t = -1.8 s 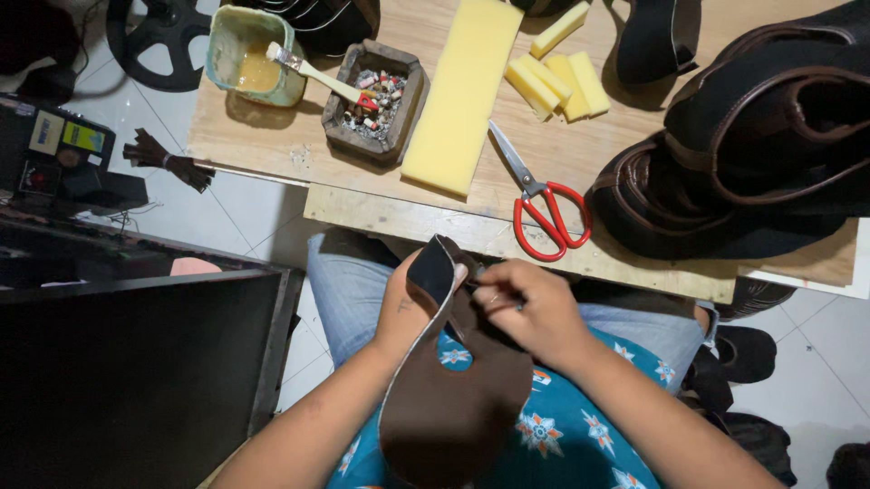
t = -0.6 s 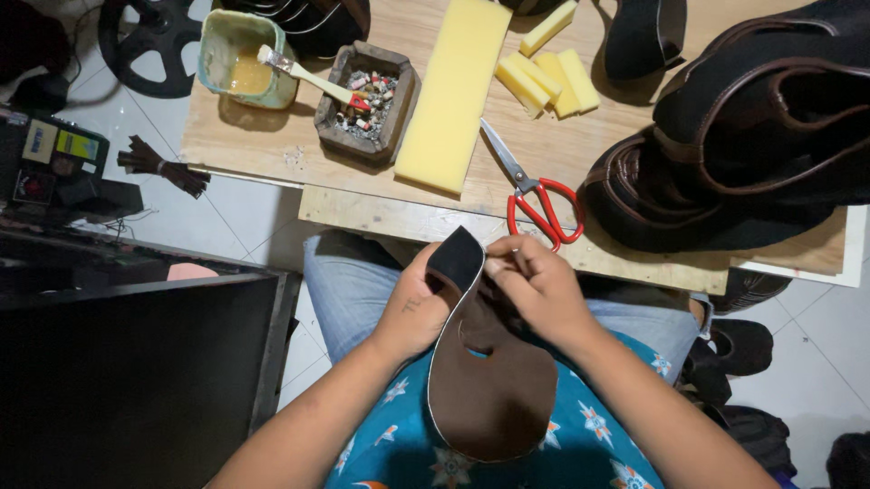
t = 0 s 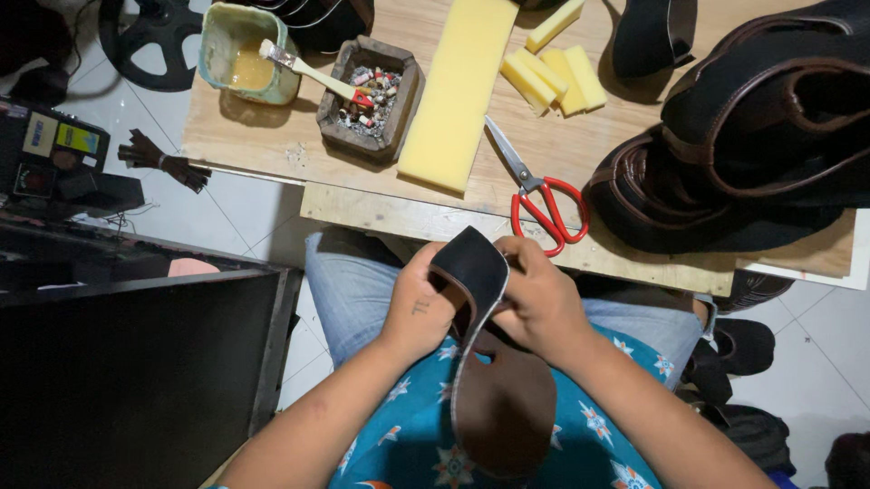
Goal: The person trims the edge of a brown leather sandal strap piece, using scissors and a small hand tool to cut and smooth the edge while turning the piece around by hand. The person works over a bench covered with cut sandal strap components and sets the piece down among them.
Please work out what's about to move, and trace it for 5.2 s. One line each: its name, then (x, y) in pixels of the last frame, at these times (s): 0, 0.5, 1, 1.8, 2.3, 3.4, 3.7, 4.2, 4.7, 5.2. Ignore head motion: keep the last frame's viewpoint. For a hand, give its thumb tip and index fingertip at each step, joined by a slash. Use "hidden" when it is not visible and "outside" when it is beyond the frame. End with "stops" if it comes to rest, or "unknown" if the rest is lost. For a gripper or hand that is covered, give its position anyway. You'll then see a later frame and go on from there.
brown and black leather upper piece: (498, 360) (481, 362) (537, 196) (584, 245) (619, 299) (579, 248) (565, 238) (545, 183) (463, 87) outside
thin metal hand tool: (521, 270) (518, 274) (596, 196) hidden hidden hidden hidden (551, 218) (540, 103) outside
left hand: (471, 281)/(467, 257) (479, 284)/(476, 258) (463, 243)/(471, 207) (479, 209)/(479, 192) (491, 214)/(502, 201) (484, 231)/(485, 193) (497, 245)/(500, 218) (489, 249)/(484, 223) (446, 190)/(449, 174) (458, 213)/(438, 205)
right hand: (484, 305)/(488, 281) (497, 277)/(509, 267) (528, 216)/(537, 192) (525, 211)/(525, 223) (532, 214)/(533, 200) (525, 204)/(526, 203) (529, 231)/(527, 232) (527, 228)/(527, 239) (505, 221)/(496, 178) outside

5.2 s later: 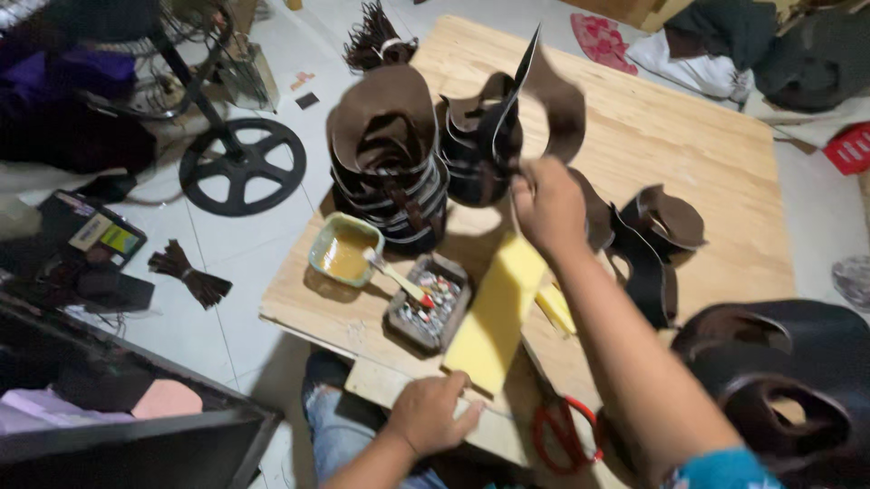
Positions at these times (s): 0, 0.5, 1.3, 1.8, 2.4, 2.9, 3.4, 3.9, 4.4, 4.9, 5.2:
brown and black leather upper piece: (541, 109) (473, 83) (498, 128) (498, 128) (498, 128) (498, 128) hidden hidden hidden hidden hidden
brown and black leather upper piece: (593, 211) (593, 211) (577, 212) (563, 239) (460, 379) (432, 405) (465, 419) (439, 330) (445, 305) (432, 283) (434, 266)
thin metal hand tool: (556, 229) (550, 143) (606, 254) (663, 365) (604, 396) (565, 417) (595, 416) (571, 425) (556, 346) (566, 375) (566, 375)
left hand: (480, 407)/(462, 393) (475, 413)/(463, 409) (475, 414)/(457, 402) (470, 405)/(453, 390) (490, 449)/(479, 403) (463, 460)/(470, 440) (514, 481)/(514, 461) (507, 433)/(459, 380) (461, 413)/(442, 377) (437, 380)/(379, 354) (432, 364)/(385, 340)
right hand: (517, 182)/(519, 165) (480, 133)/(481, 120) (559, 249)/(572, 244) (608, 352)/(601, 329) (541, 471)/(532, 446) (527, 416)/(524, 420) (553, 395)/(546, 391) (523, 417)/(513, 409) (558, 354)/(561, 329) (552, 432)/(568, 405) (552, 434)/(556, 408)

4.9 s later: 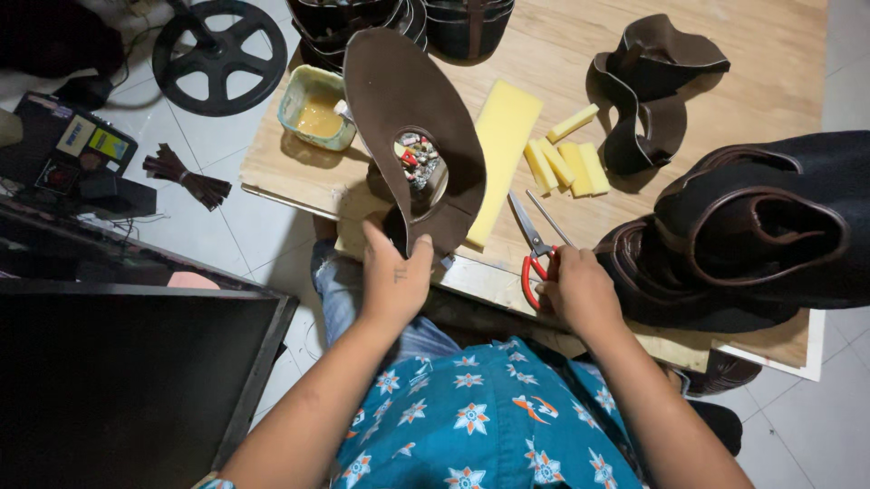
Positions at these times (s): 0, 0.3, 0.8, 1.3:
brown and black leather upper piece: (416, 143) (416, 123) (449, 114) (478, 128)
red-handled scissors: (538, 251) (534, 252) (508, 310) (495, 301)
left hand: (425, 239)/(368, 219) (420, 224)/(373, 205) (425, 218)/(387, 184) (435, 228)/(402, 190)
right hand: (543, 286)/(560, 262) (541, 284)/(547, 264) (517, 337)/(504, 332) (501, 335)/(495, 328)

